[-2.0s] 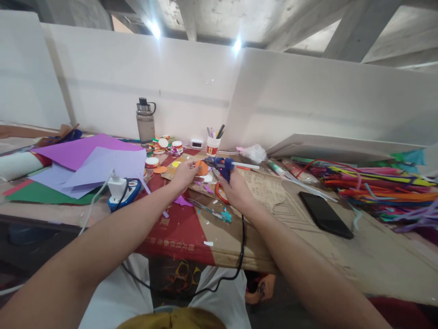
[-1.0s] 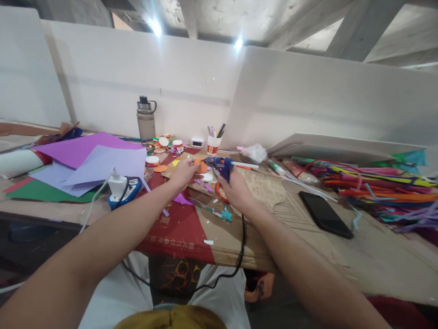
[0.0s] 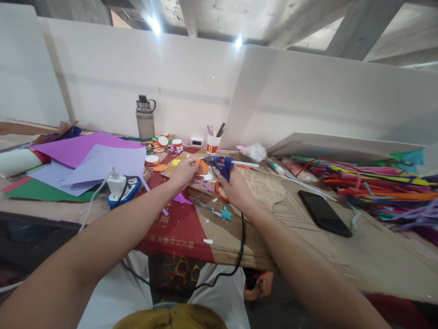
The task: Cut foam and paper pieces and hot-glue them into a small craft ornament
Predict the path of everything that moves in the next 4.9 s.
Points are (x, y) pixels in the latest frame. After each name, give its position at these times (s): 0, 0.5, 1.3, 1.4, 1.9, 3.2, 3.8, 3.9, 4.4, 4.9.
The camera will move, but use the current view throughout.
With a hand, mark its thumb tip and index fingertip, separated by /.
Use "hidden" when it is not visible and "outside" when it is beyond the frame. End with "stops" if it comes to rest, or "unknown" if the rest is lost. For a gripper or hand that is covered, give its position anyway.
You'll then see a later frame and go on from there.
blue hot glue gun: (223, 164) (222, 165) (224, 164) (224, 164) (224, 164) (226, 164) (235, 160) (236, 159) (252, 167) (245, 176)
right hand: (220, 173)/(219, 166) (220, 174)/(219, 166) (220, 174)/(220, 165) (221, 173)/(220, 165) (221, 173)/(221, 165) (220, 173)/(221, 164) (226, 170)/(226, 169) (229, 168)/(230, 168) (247, 175)/(248, 176) (242, 174)/(244, 179)

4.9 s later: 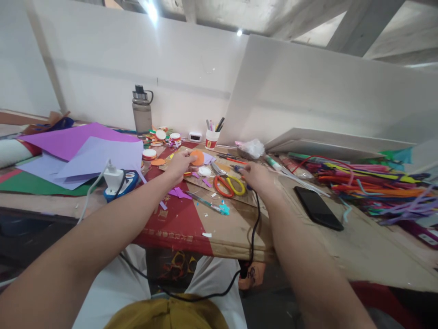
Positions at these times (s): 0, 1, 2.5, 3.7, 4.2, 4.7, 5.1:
orange foam circle: (197, 157) (198, 154) (202, 161) (205, 166) (205, 168) (207, 170) (208, 172)
small purple strip: hidden (209, 172) (216, 163) (215, 159) (215, 161) (217, 164) (217, 164)
left hand: (200, 157)/(200, 155) (203, 152)/(200, 152) (208, 159)/(205, 159) (209, 165)/(209, 162) (210, 168)/(211, 164) (210, 170)/(211, 169) (209, 173)/(211, 170)
right hand: (240, 169)/(242, 174) (212, 175)/(206, 176) (216, 161)/(217, 161) (214, 161)/(216, 162) (213, 165)/(214, 165) stops

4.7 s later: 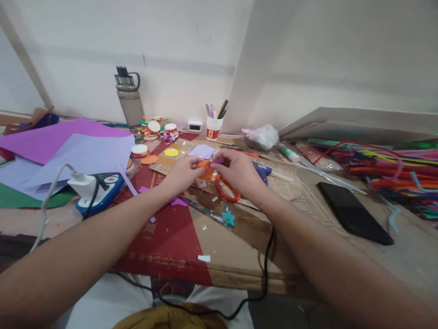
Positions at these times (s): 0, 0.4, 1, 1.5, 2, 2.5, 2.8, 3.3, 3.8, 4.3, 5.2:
orange foam circle: (205, 169) (206, 171) (206, 172) (207, 172) (204, 171) (202, 171) (204, 170) (201, 169) (184, 151) stops
small purple strip: (217, 161) (218, 162) (218, 162) (217, 162) (214, 158) (212, 158) (213, 158) (209, 156) (185, 135) (185, 137) (185, 139)
left hand: (208, 170)/(210, 167) (207, 172)/(210, 169) (207, 173)/(211, 170) (210, 174)/(211, 172) (212, 166)/(208, 170) (209, 168)/(208, 169) (210, 169)/(208, 171) (207, 163)/(204, 167) (191, 140)/(188, 145) (190, 141)/(187, 147) (188, 146)/(188, 150)
right hand: (212, 164)/(212, 165) (213, 165)/(214, 162) (213, 166)/(214, 159) (213, 166)/(213, 160) (210, 161)/(212, 158) (208, 164)/(210, 168) (209, 164)/(212, 168) (213, 152)/(213, 160) (220, 156)/(219, 157) (203, 190)/(190, 189) (204, 183)/(204, 187)

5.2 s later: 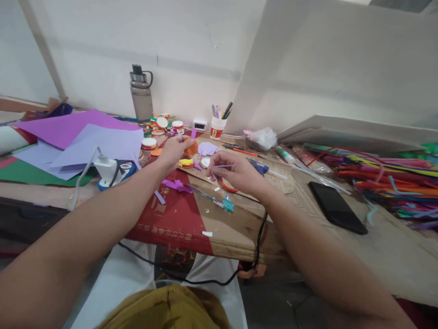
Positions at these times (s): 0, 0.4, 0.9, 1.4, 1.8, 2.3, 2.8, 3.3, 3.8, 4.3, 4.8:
right hand: (210, 170)/(210, 174) (218, 186)/(216, 187) (221, 191)/(219, 192) (217, 175)/(213, 176) (207, 176)/(206, 175) (208, 175)/(206, 176) (206, 175)/(207, 176) (208, 172)/(204, 170) (185, 212)/(177, 218) (202, 175)/(193, 177) (216, 163)/(207, 163)

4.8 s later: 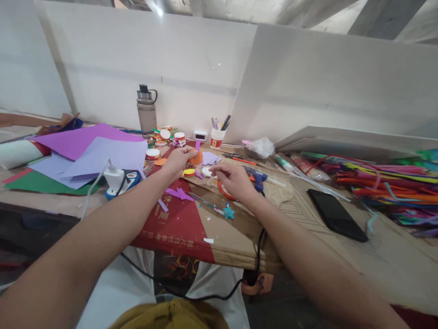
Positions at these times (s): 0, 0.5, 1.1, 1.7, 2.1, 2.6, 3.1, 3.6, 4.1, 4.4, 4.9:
orange foam circle: (196, 157) (209, 165) (211, 169) (215, 168) (213, 169) (213, 167) (212, 166) (215, 166) stops
small purple strip: (198, 144) (215, 152) (221, 159) (224, 159) (221, 158) (221, 157) (221, 155) (222, 153) (224, 152) (224, 155) (223, 157)
yellow foam circle: (189, 172) (189, 172) (189, 172) (189, 172) (190, 172) (197, 167) (203, 166) (211, 168) hidden hidden hidden
left hand: (198, 151)/(198, 153) (213, 161)/(215, 156) (217, 165)/(221, 161) (187, 170)/(185, 170) (184, 166)/(184, 168) (195, 159)/(195, 158) (205, 161)/(204, 157) (216, 164)/(218, 161) (215, 161)/(219, 159) (219, 165)/(219, 162) (221, 171)/(218, 164)
right hand: (217, 172)/(208, 172) (218, 166)/(214, 157) (215, 165)/(216, 167) (215, 167)/(221, 167) (215, 170)/(220, 170) (216, 168)/(221, 170) (216, 168)/(221, 168) (220, 165)/(223, 166) (222, 164)/(225, 164) (222, 166)/(224, 168) (221, 168)/(225, 162)

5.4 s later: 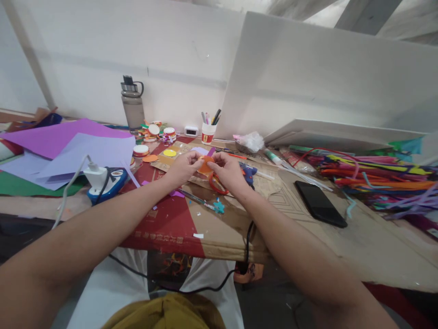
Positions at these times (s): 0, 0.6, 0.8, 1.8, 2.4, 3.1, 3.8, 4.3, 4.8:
orange foam circle: (205, 165) (205, 165) (205, 165) (208, 167) (208, 168) (209, 159) (215, 153) stops
small purple strip: (211, 152) (209, 151) (208, 151) (210, 153) (212, 156) (220, 150) (228, 144) (224, 147) (225, 147)
left hand: (208, 160)/(204, 163) (209, 162)/(203, 162) (208, 163)/(204, 162) (210, 162)/(211, 163) (210, 161)/(213, 166) (203, 154)/(206, 155) (205, 165)/(197, 158) (207, 160)/(205, 153) (207, 165)/(201, 155)
right hand: (208, 163)/(210, 163) (209, 163)/(211, 163) (209, 163)/(211, 164) (211, 163)/(212, 158) (210, 161)/(213, 159) (215, 154)/(216, 154) (220, 149)/(224, 151) (217, 153)/(221, 152) (217, 152)/(222, 152)

